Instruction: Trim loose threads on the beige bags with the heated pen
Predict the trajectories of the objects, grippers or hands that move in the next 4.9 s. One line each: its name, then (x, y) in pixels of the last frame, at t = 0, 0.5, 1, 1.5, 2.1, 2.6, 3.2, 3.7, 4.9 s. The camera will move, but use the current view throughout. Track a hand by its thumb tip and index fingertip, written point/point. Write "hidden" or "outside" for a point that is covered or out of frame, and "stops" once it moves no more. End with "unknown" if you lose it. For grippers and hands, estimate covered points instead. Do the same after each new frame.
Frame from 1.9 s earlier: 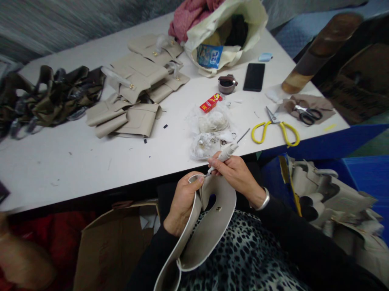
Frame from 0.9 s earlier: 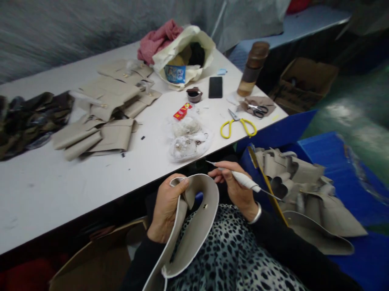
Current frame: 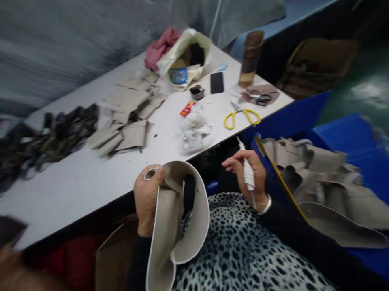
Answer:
white heated pen: (248, 171) (204, 187) (200, 179) (200, 191) (194, 218) (190, 201) (178, 195) (199, 168) (205, 136)
beige leather bag: (175, 220) (110, 182) (140, 189) (140, 206) (154, 229) (157, 231) (144, 258) (126, 241) (185, 199)
left hand: (166, 166)/(161, 172) (46, 192)/(32, 215) (100, 202)/(92, 222) (94, 224)/(87, 235) (111, 251)/(116, 260) (97, 267)/(113, 275) (164, 213)/(171, 188) (134, 174)/(135, 176) (193, 163)/(193, 165)
right hand: (227, 159)/(232, 161) (181, 197)/(194, 181) (178, 185)/(195, 174) (181, 196)/(189, 187) (178, 223)/(179, 216) (172, 205)/(179, 196) (159, 201)/(167, 195) (182, 164)/(178, 156) (193, 137)/(194, 139)

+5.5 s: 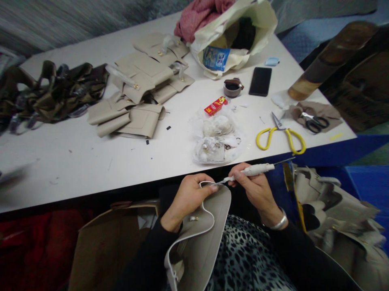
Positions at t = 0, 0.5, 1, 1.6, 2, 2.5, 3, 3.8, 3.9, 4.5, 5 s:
white heated pen: (252, 171) (248, 172) (252, 173) (241, 163) (250, 168) (235, 169) (231, 171) (237, 214) (253, 208) (259, 194) (254, 195)
beige leather bag: (199, 238) (204, 242) (201, 237) (191, 232) (190, 237) (193, 238) (193, 241) (193, 245) stops
left hand: (218, 187)/(216, 187) (221, 193)/(219, 193) (216, 194)/(212, 195) (201, 180)/(197, 182) (201, 184)/(198, 185) (204, 185)/(201, 185) (204, 185)/(201, 184) (203, 187)/(199, 186) (203, 186)/(199, 186) (202, 188)/(198, 189) (202, 188)/(198, 190)
right hand: (234, 170)/(231, 175) (228, 176)/(229, 183) (235, 173)/(231, 182) (225, 158)/(222, 158) (228, 161)/(226, 161) (216, 174)/(214, 177) (212, 175)/(211, 178) (218, 205)/(213, 203) (227, 198)/(220, 193) (243, 180)/(238, 176) (239, 181)/(235, 180)

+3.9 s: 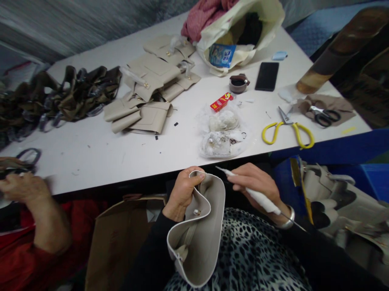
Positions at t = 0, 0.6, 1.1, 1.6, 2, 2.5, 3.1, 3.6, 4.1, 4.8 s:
white heated pen: (256, 195) (263, 182) (258, 184) (261, 190) (265, 196) (270, 204) (236, 196) (232, 195) (234, 202) (239, 210)
beige leather bag: (199, 229) (201, 231) (201, 230) (203, 236) (206, 237) (210, 239) (207, 242) (207, 244) (209, 248) (208, 250)
left hand: (208, 176)/(205, 177) (208, 178)/(204, 180) (207, 179)/(204, 180) (211, 181)/(207, 183) (217, 185)/(211, 185) (227, 189)/(222, 190) (224, 189)/(219, 190) (220, 186)/(217, 195) (213, 181)/(210, 176) (202, 178)/(211, 175)
right hand: (231, 186)/(225, 181) (247, 170)/(242, 166) (243, 171)/(239, 170) (244, 175)/(240, 173) (248, 179)/(244, 178) (254, 185)/(249, 183) (215, 205)/(225, 189) (214, 193)/(224, 192) (215, 195)/(218, 197) (223, 200)/(223, 205)

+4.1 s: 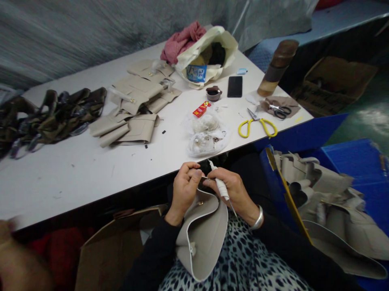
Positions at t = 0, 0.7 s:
left hand: (200, 170)/(198, 168) (191, 169)/(199, 168)
right hand: (204, 182)/(207, 184) (211, 185)/(212, 189)

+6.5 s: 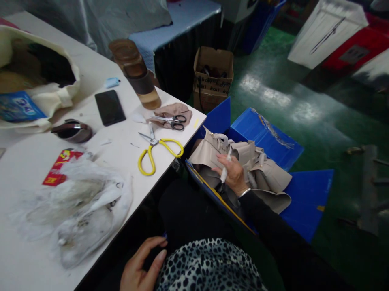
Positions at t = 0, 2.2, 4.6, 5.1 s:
white heated pen: (226, 167) (329, 169) (122, 229) (116, 237)
beige leather bag: hidden (274, 197) hidden outside
right hand: (215, 167)/(216, 161) (313, 155)/(307, 149) (91, 245)/(99, 237) (90, 249)/(90, 245)

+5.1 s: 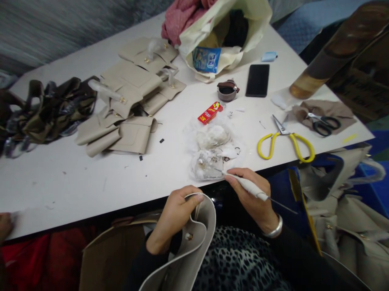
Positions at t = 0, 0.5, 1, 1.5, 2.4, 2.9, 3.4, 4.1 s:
white heated pen: (249, 186) (233, 194) (235, 203) (249, 188) (240, 186) (238, 182) (252, 256) outside
beige leather bag: (185, 251) (185, 247) (181, 253) (181, 263) (185, 267) (189, 272) (194, 290) outside
left hand: (203, 196)/(204, 200) (202, 195)/(204, 195) (202, 196)/(203, 198) (203, 200)/(204, 200) (206, 204)/(207, 205) (211, 206)/(209, 208) (219, 216)/(213, 215) (231, 234)/(225, 234)
right hand: (226, 178)/(228, 176) (217, 181)/(218, 180) (219, 186)/(216, 182) (224, 188)/(222, 192) (221, 190)/(219, 195) (219, 189)/(218, 195) (234, 240)/(233, 243) (299, 255)/(288, 245)

